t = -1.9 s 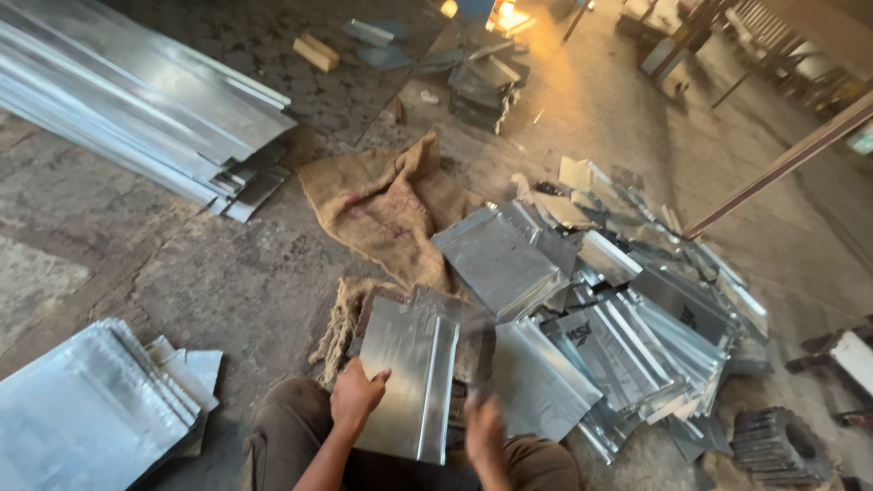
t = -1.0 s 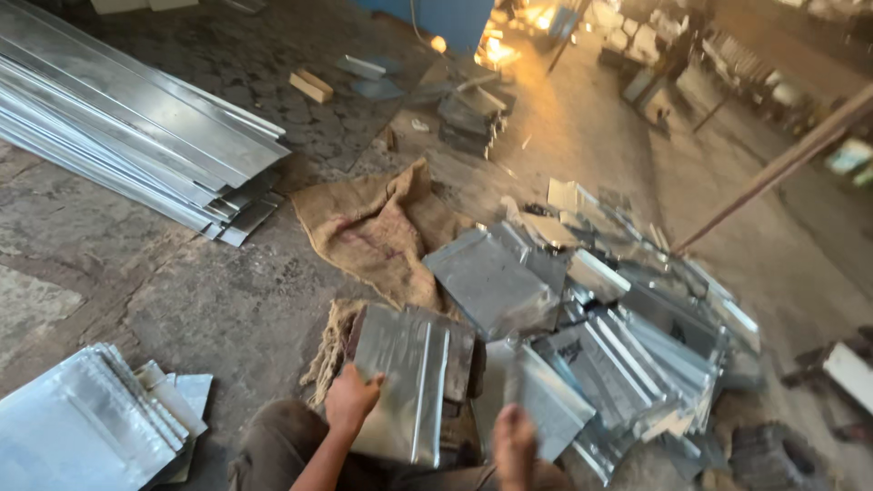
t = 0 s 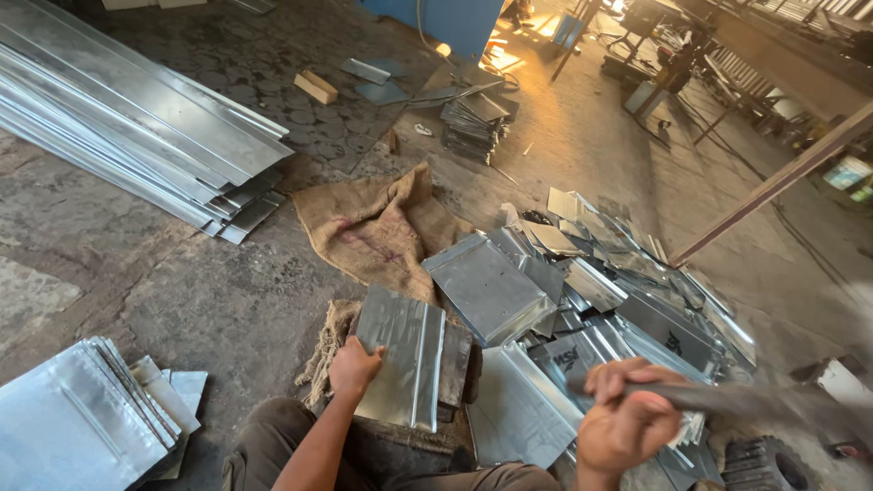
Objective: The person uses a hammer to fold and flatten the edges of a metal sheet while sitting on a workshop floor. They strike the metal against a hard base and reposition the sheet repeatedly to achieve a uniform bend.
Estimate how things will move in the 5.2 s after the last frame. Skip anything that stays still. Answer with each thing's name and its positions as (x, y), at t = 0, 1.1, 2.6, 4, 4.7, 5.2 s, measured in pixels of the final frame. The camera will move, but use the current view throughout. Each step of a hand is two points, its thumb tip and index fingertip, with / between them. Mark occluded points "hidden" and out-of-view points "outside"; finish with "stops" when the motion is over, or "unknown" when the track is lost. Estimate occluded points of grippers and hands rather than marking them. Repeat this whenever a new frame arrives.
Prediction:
ridged galvanized metal sheet: (397, 359) (393, 334) (394, 316) (386, 303) (385, 302) (372, 300)
ball-peen hammer: (730, 402) (458, 384) (491, 385) (486, 375) (482, 379) (440, 400)
left hand: (383, 348)/(356, 352) (379, 326)/(351, 330) (381, 308)/(353, 306) (371, 296)/(345, 299) (368, 296)/(341, 300) (356, 295)/(329, 301)
right hand: (650, 402)/(629, 377) (456, 394)/(455, 406) (487, 407)/(469, 426) (480, 405)/(475, 414) (465, 401)/(453, 417) (445, 416)/(444, 432)

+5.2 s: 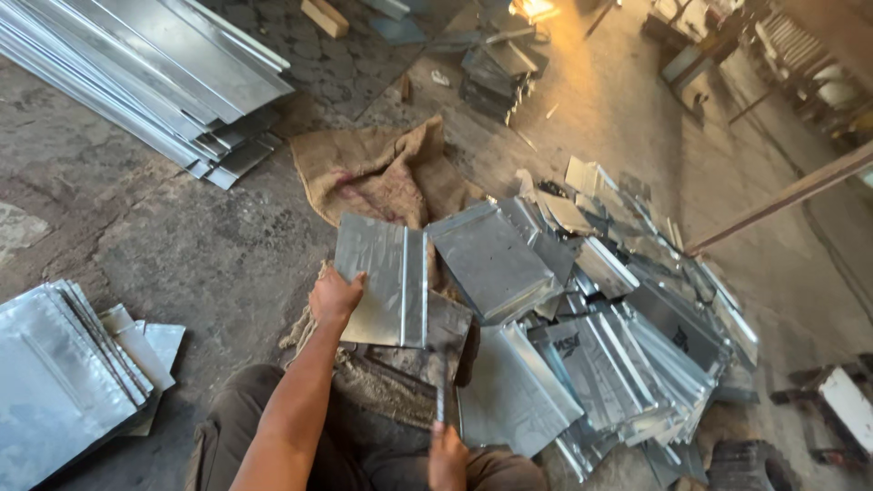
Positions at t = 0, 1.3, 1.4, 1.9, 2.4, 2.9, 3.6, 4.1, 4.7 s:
ridged galvanized metal sheet: (381, 281) (378, 307) (379, 302) (396, 319) (401, 304) (394, 299) (394, 293) (395, 294) (388, 317)
ball-peen hammer: (442, 391) (451, 408) (466, 395) (511, 378) (611, 415) (489, 358) (514, 355) (492, 369) (457, 394)
left hand: (364, 275)/(336, 278) (361, 303)/(334, 304) (361, 298)/(334, 300) (378, 308)/(347, 311) (393, 310)/(356, 315) (383, 303)/(345, 304) (383, 299)/(348, 301) (385, 299)/(349, 303) (378, 324)/(343, 327)
right hand: (446, 409)/(443, 425) (451, 403)/(450, 412) (457, 409)/(455, 417) (496, 413)/(502, 393) (573, 451)/(573, 408) (482, 388)/(473, 395) (490, 409)/(514, 381) (478, 414)/(494, 389) (453, 426)/(461, 398)

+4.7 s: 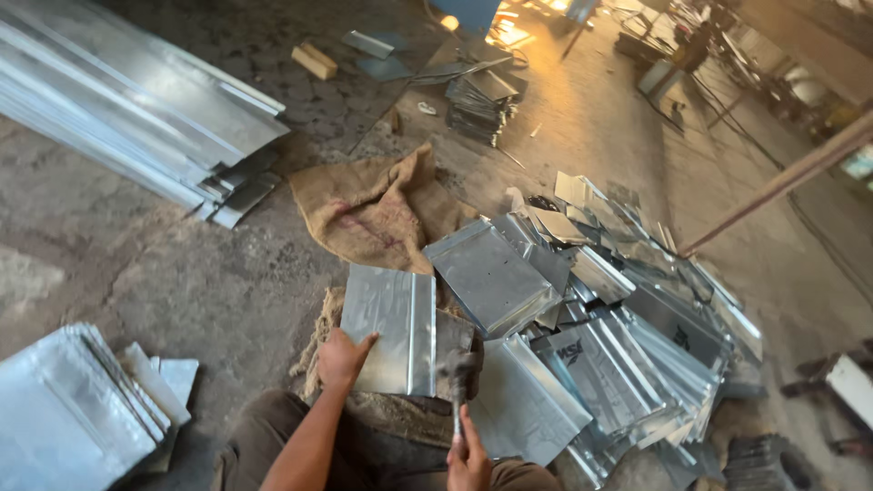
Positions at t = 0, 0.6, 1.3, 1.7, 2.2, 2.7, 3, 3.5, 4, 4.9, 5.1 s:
ridged galvanized metal sheet: (387, 330) (391, 343) (391, 334) (393, 325) (396, 327) (391, 325) (390, 355) (391, 363) (390, 367) (391, 351) (391, 358)
ball-peen hammer: (458, 401) (461, 380) (470, 380) (465, 374) (491, 386) (453, 388) (485, 378) (587, 382) (556, 349) (510, 359) (463, 378)
left hand: (377, 337)/(343, 342) (378, 347)/(343, 352) (379, 336)/(343, 341) (380, 330)/(345, 338) (383, 334)/(348, 338) (377, 329)/(343, 336) (375, 359)/(340, 365) (378, 368)/(342, 376) (378, 370)/(341, 376) (377, 355)/(341, 360) (377, 360)/(341, 360)
right hand: (456, 433)/(463, 405) (461, 408)/(475, 383) (468, 413)/(480, 390) (459, 405)/(473, 381) (473, 408)/(488, 383) (457, 412)/(466, 387) (483, 423)/(495, 398) (544, 405)/(552, 393) (531, 397)/(550, 369) (488, 395)/(496, 386) (463, 407)/(473, 381)

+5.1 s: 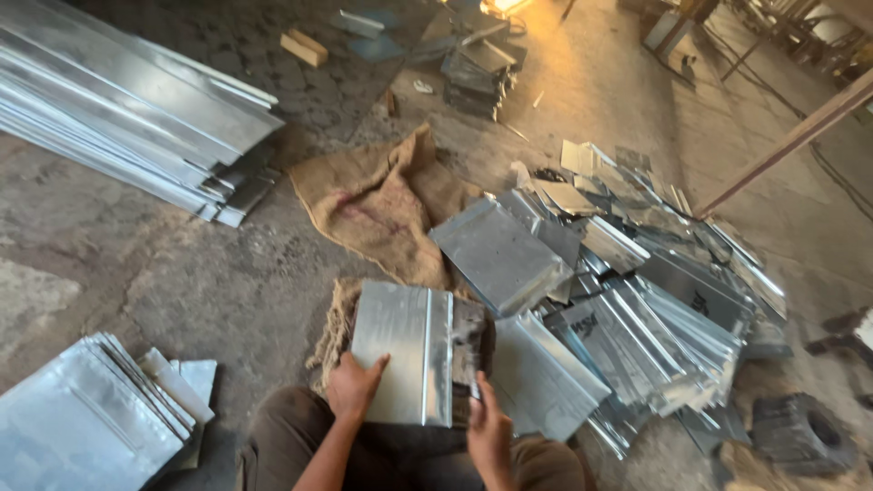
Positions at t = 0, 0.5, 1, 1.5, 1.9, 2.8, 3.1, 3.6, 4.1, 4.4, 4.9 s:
ridged galvanized metal sheet: (401, 353) (400, 345) (399, 347) (400, 352) (400, 359) (402, 375) (401, 378) (404, 377) (400, 383) (401, 385) (400, 390)
ball-peen hammer: (473, 366) (489, 354) (548, 347) (483, 375) (497, 359) (506, 352) (577, 379) (532, 340) (537, 342) (507, 347) (561, 348)
left hand: (388, 357)/(353, 361) (387, 350)/(354, 359) (385, 351)/(353, 360) (387, 356)/(353, 365) (388, 364)/(353, 370) (389, 379)/(351, 382) (388, 382)/(353, 382) (389, 381)/(354, 381) (388, 387)/(354, 390) (386, 390)/(351, 397) (385, 394)/(350, 401)
right hand: (476, 393)/(483, 367) (483, 386)/(483, 384) (516, 387)/(524, 375) (478, 411)/(491, 389) (485, 401)/(500, 380) (500, 389)/(489, 396) (537, 395)/(523, 377) (508, 379)/(500, 388) (520, 382)/(510, 389) (492, 365)/(484, 378) (523, 357)/(512, 360)

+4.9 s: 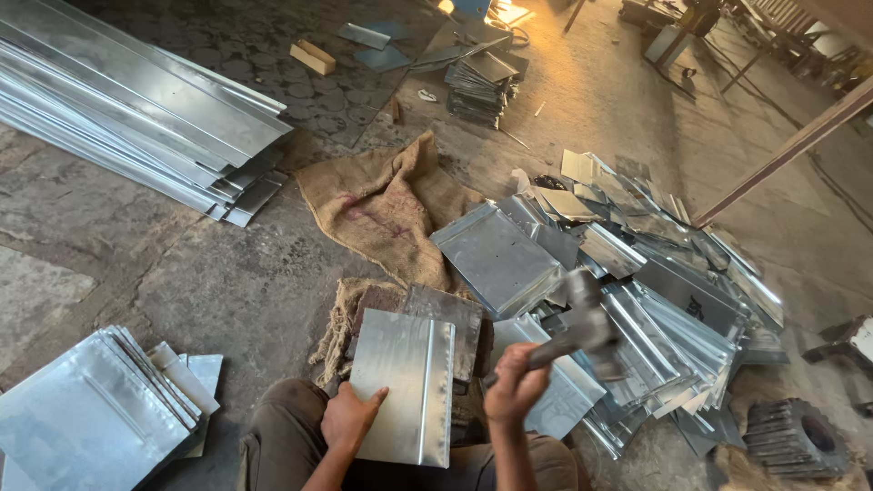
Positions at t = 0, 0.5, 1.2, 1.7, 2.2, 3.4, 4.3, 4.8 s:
ridged galvanized metal sheet: (401, 387) (400, 385) (400, 389) (401, 390) (403, 384) (400, 373) (398, 346) (401, 341)
ball-peen hammer: (557, 346) (534, 316) (486, 339) (510, 348) (494, 351) (477, 376) (469, 364) (499, 378)
left hand: (386, 391)/(352, 396) (386, 390)/(352, 394) (385, 390)/(350, 394) (388, 390)/(352, 392) (388, 387)/(352, 387) (386, 375)/(352, 379) (385, 351)/(351, 360) (376, 339)/(357, 347)
right hand: (519, 354)/(509, 358) (511, 359)/(505, 356) (479, 370)/(477, 369) (497, 390)/(496, 378) (487, 394)/(490, 378) (476, 405)/(487, 380) (470, 406)/(480, 381) (496, 398)/(506, 383)

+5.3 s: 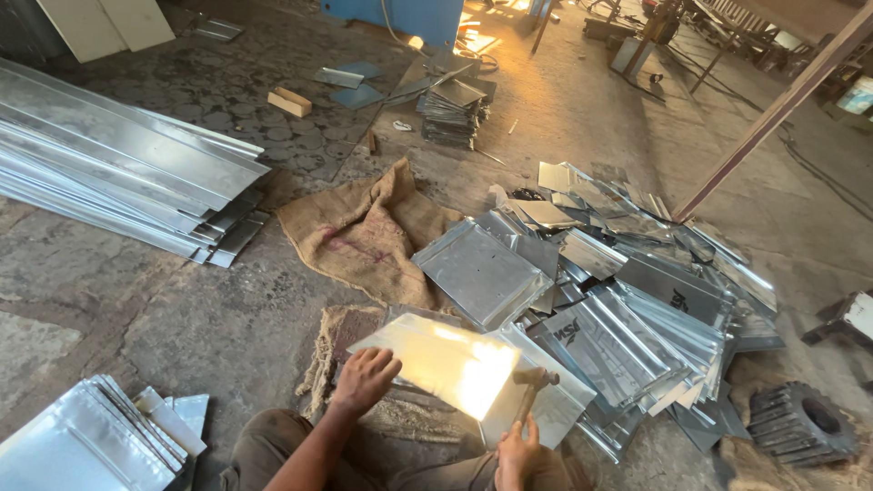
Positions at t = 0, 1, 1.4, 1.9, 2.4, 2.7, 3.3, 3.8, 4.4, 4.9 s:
ridged galvanized metal sheet: (436, 361) (374, 390) (373, 373) (376, 373) (372, 347) (376, 347) (362, 342) (362, 329) (366, 329) (380, 382)
ball-peen hammer: (528, 401) (473, 368) (443, 365) (448, 378) (450, 365) (455, 377) (444, 387) (430, 384) (457, 383) (465, 380)
left hand: (387, 374)/(392, 366) (354, 398)/(328, 393) (357, 385)/(327, 389) (361, 381)/(331, 382) (357, 357)/(327, 365) (363, 355)/(333, 363) (347, 349)/(320, 359) (348, 336)/(324, 347) (350, 336)/(324, 344) (363, 390)/(333, 394)
right hand: (516, 419)/(527, 409) (469, 413)/(484, 385) (443, 399)/(452, 376) (448, 421)/(457, 397) (447, 411)/(457, 386) (455, 422)/(463, 398) (441, 428)/(450, 402) (436, 415)/(444, 389) (458, 434)/(464, 413) (467, 426)/(480, 401)

